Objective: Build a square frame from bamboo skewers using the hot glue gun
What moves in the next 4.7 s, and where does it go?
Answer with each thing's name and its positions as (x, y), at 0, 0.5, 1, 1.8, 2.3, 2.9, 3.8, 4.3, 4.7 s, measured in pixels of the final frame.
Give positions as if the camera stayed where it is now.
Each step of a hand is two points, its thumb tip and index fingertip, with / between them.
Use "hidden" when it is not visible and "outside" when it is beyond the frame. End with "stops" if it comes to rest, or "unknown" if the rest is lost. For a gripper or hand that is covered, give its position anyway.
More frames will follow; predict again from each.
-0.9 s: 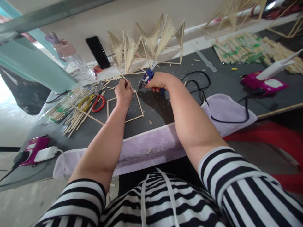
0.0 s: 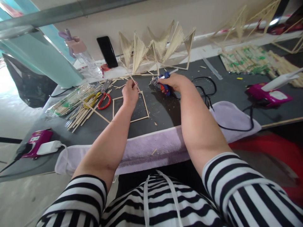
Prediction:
single bamboo skewer: (135, 84) (137, 84) (137, 82) (143, 69) (147, 76) (147, 75) (144, 73) stops
left hand: (135, 86)/(137, 85) (136, 86)/(138, 85) (137, 87)/(139, 86) (135, 94)/(140, 93) stops
right hand: (155, 81)/(159, 83) (159, 80)/(159, 81) (140, 90)/(138, 88) (141, 83)/(139, 82) (141, 89)/(141, 88) (140, 88)/(140, 86) stops

